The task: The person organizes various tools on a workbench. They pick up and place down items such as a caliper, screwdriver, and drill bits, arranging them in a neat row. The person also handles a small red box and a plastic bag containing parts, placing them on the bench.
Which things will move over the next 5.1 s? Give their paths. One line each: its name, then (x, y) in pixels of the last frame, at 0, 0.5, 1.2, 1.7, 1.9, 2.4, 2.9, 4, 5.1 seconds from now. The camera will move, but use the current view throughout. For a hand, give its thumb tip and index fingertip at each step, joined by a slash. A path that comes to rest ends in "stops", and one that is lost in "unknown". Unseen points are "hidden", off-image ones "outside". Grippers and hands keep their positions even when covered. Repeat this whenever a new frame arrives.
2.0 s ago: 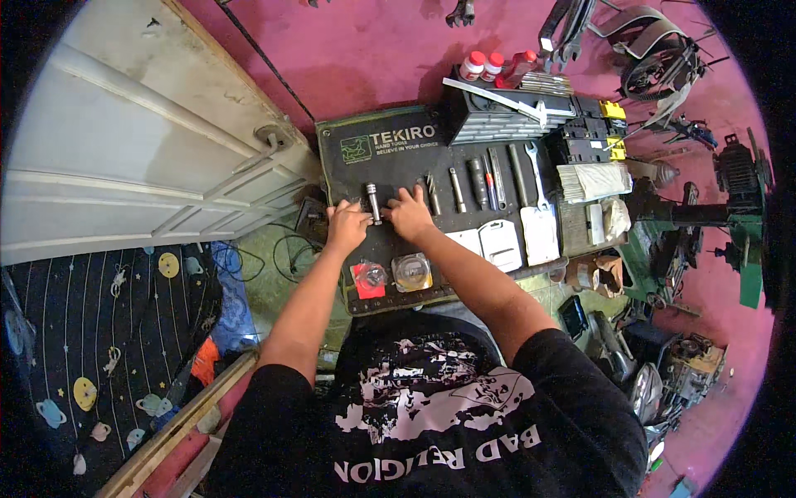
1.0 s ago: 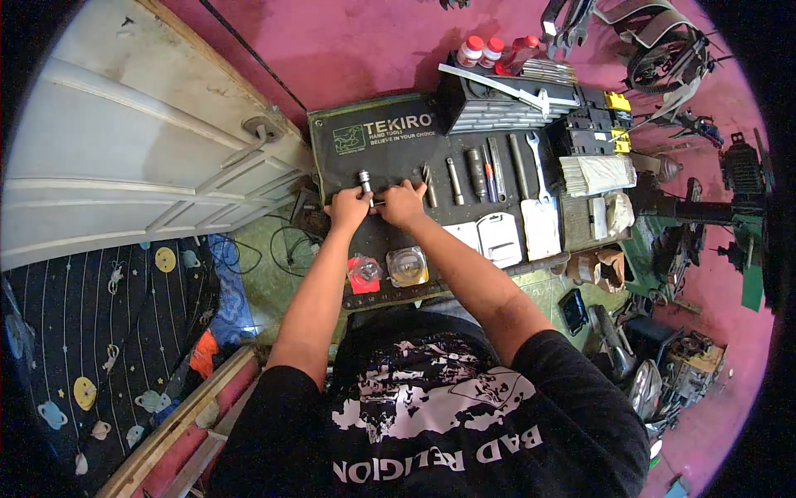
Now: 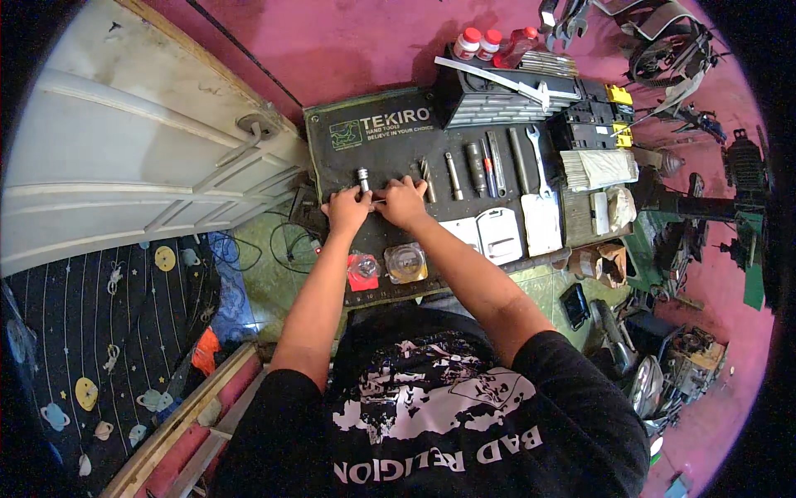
fluted drill bit: (427, 179) (426, 180) (404, 183) stops
silver socket extension bar: (453, 176) (453, 176) (453, 176) (453, 176) (453, 176) (452, 176) (446, 174) (426, 183) (419, 172)
dark cylindrical impact driver: (476, 168) (476, 168) (476, 168) (476, 168) (476, 168) (476, 168) (476, 168) (476, 168) (461, 165)
left hand: (370, 193)/(362, 193) (405, 172)/(395, 165) (409, 171)/(394, 177) (406, 173)/(390, 178) (407, 174)/(389, 178) (429, 160)/(412, 157) (451, 171)/(436, 172) (434, 170)/(413, 167) (467, 166)/(448, 170)
right hand: (375, 206)/(376, 196) (428, 204)/(440, 192) (408, 205)/(417, 201) (403, 206)/(414, 200) (402, 207)/(415, 200) (448, 200)/(461, 194) (447, 201)/(453, 199) (428, 208)/(440, 201) (464, 194)/(467, 189)

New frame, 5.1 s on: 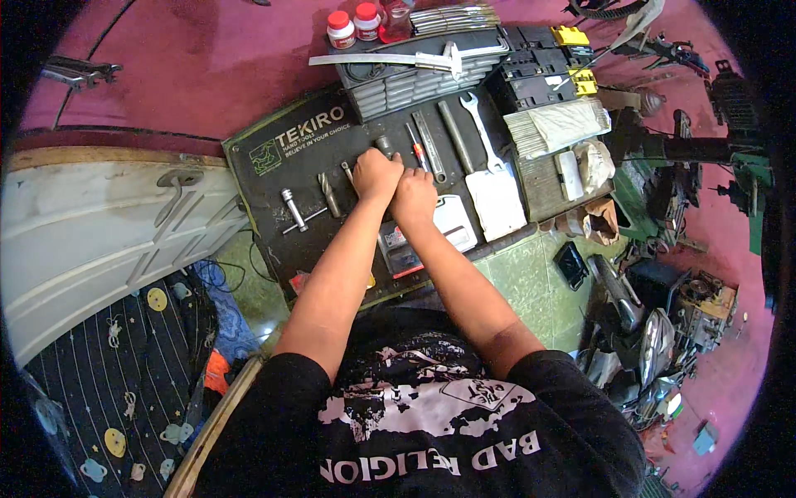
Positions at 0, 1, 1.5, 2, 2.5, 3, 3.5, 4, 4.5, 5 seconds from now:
fluted drill bit: (328, 194) hidden hidden hidden hidden hidden (331, 192) (335, 188) stops
silver socket extension bar: (350, 174) (359, 186) (364, 182) stops
left hand: (401, 156)/(382, 164) (351, 159)/(340, 159) (356, 154)/(345, 155) (357, 155)/(350, 153) (356, 153)/(353, 151) (328, 167)/(322, 164) (335, 221)/(331, 211) (339, 194)/(335, 195) (348, 192)/(343, 194) (334, 199)/(326, 199)
right hand: (404, 185)/(407, 180) (366, 210)/(376, 204) (377, 205)/(379, 199) (369, 208)/(377, 202) (372, 201)/(376, 196) (369, 224)/(373, 202) (353, 216)/(352, 210) (345, 205)/(349, 194) (354, 200)/(358, 196) (358, 215)/(359, 201)

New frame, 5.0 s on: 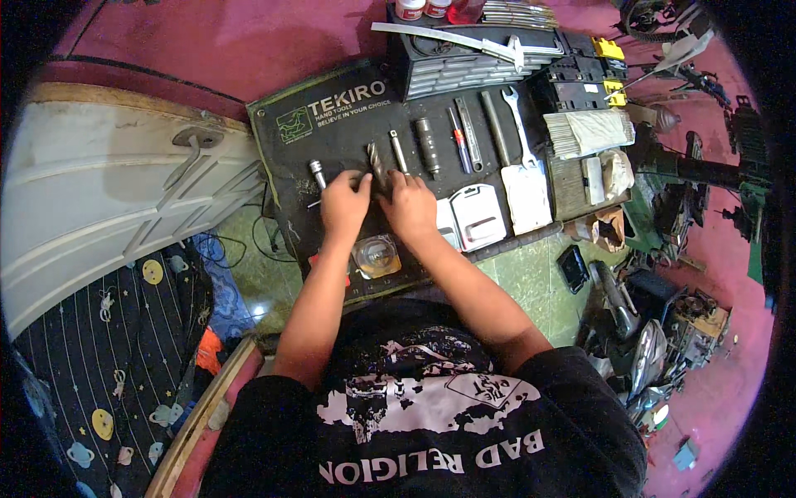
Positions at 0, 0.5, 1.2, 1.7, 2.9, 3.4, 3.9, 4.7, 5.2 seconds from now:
silver T-handle tap wrench: (320, 179) (323, 181) (344, 178) stops
small clear plastic bag of parts: hidden (333, 264) (333, 264) (333, 264) (333, 264) (333, 264) (333, 264) (367, 244) (438, 217)
left hand: (365, 175)/(355, 175) (322, 203)/(321, 195) (339, 198)/(341, 191) (339, 202)/(340, 193) (333, 194)/(325, 173) (385, 160)/(386, 142) (308, 222)/(301, 203) (365, 244)/(360, 237) (406, 202)/(399, 186)
right hand: (389, 195)/(393, 180) (345, 197)/(345, 191) (363, 193)/(365, 192) (365, 194)/(366, 194) (380, 196)/(378, 177) (396, 192)/(394, 178) (369, 240)/(369, 218) (381, 241)/(380, 232) (463, 199)/(468, 180)

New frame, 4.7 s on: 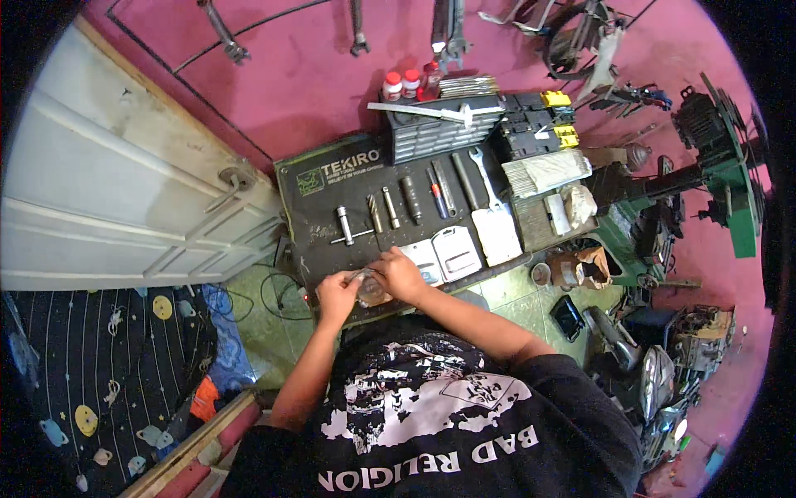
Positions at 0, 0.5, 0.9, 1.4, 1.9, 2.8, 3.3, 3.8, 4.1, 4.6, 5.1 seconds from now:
long steel caliper: (433, 112) (433, 112) (428, 117) (417, 117) (422, 136) (430, 275) (433, 270) stops
small clear plastic bag of parts: (362, 274) (419, 252) (419, 252) (419, 252) (419, 252) (419, 252) (419, 252) (423, 250) (428, 240) (485, 197) (498, 206)
left hand: (361, 278)/(357, 274) (394, 246)/(389, 234) (360, 129)/(359, 102) (360, 115)/(362, 108) (371, 139)/(374, 132) (402, 286)/(399, 280) (404, 279)/(399, 270) (414, 261)/(412, 247) (422, 250)/(416, 235) (456, 204)/(461, 196) (479, 210)/(478, 200)
right hand: (375, 276)/(373, 269) (442, 242)/(445, 227) (437, 131)/(441, 107) (436, 118)/(435, 114) (447, 155)/(450, 132) (463, 276)/(462, 263) (458, 270)/(457, 255) (427, 251)/(430, 243) (429, 242)/(430, 234) (480, 190)/(467, 185) (496, 207)/(500, 204)

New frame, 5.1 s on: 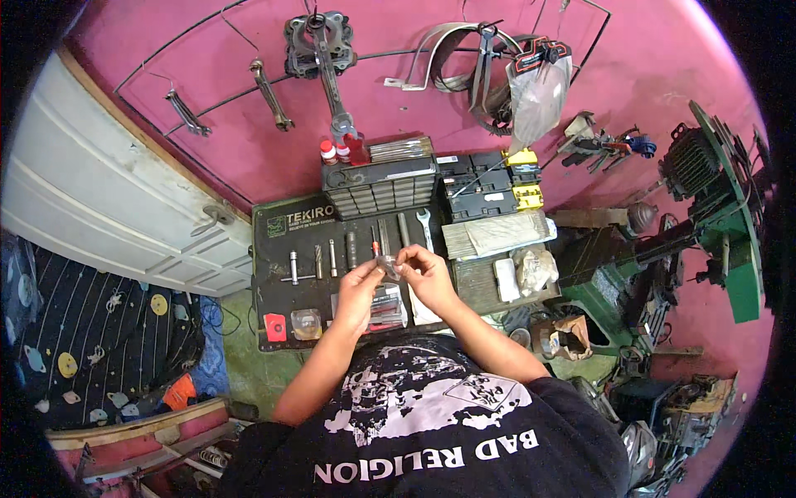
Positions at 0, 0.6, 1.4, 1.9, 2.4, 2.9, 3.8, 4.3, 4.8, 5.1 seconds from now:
long steel caliper: (379, 319) (379, 319) (379, 319) (379, 319) (379, 319) (379, 319) (379, 319) (371, 318) (365, 277) (358, 183)
small clear plastic bag of parts: (388, 266) (387, 263) (350, 221) (337, 176) stops
left hand: (382, 268)/(387, 260) (382, 271)/(382, 263) (346, 224)/(342, 217) (332, 176)/(330, 175) (334, 179)/(333, 173) (335, 184)/(335, 176) (347, 309)/(341, 293) (348, 325)/(348, 317) (335, 286)/(334, 276) (320, 192)/(320, 182)
right hand: (395, 268)/(397, 265) (397, 271)/(397, 260) (357, 224)/(353, 216) (342, 178)/(346, 167) (346, 183)/(344, 176) (346, 185)/(348, 179) (385, 299)/(384, 281) (404, 325)/(401, 313) (400, 284)/(398, 270) (390, 197)/(386, 182)

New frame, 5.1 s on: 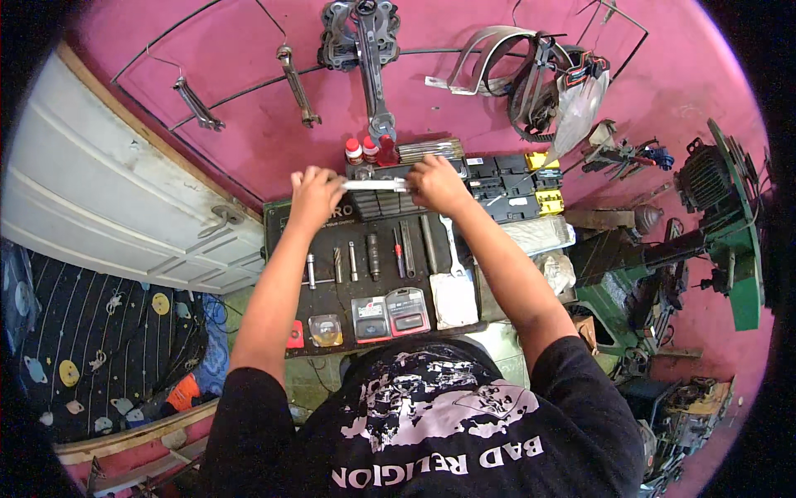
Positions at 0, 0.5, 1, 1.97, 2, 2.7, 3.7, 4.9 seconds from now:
long steel caliper: (383, 184) (385, 178) (388, 178) (386, 179) (387, 179) (388, 177) (399, 174) (399, 174)
left hand: (344, 194)/(344, 182) (346, 181)/(348, 175) (355, 202)/(360, 172) (361, 192)/(362, 174) (362, 193)/(363, 175) (363, 208)/(358, 176) (306, 354)/(298, 335) (385, 354)/(392, 305)
right hand: (417, 201)/(414, 184) (414, 186)/(413, 178) (415, 183)/(409, 173) (412, 190)/(399, 175) (413, 191)/(399, 175) (410, 191)/(398, 172) (423, 334)/(417, 320) (423, 349)/(428, 317)

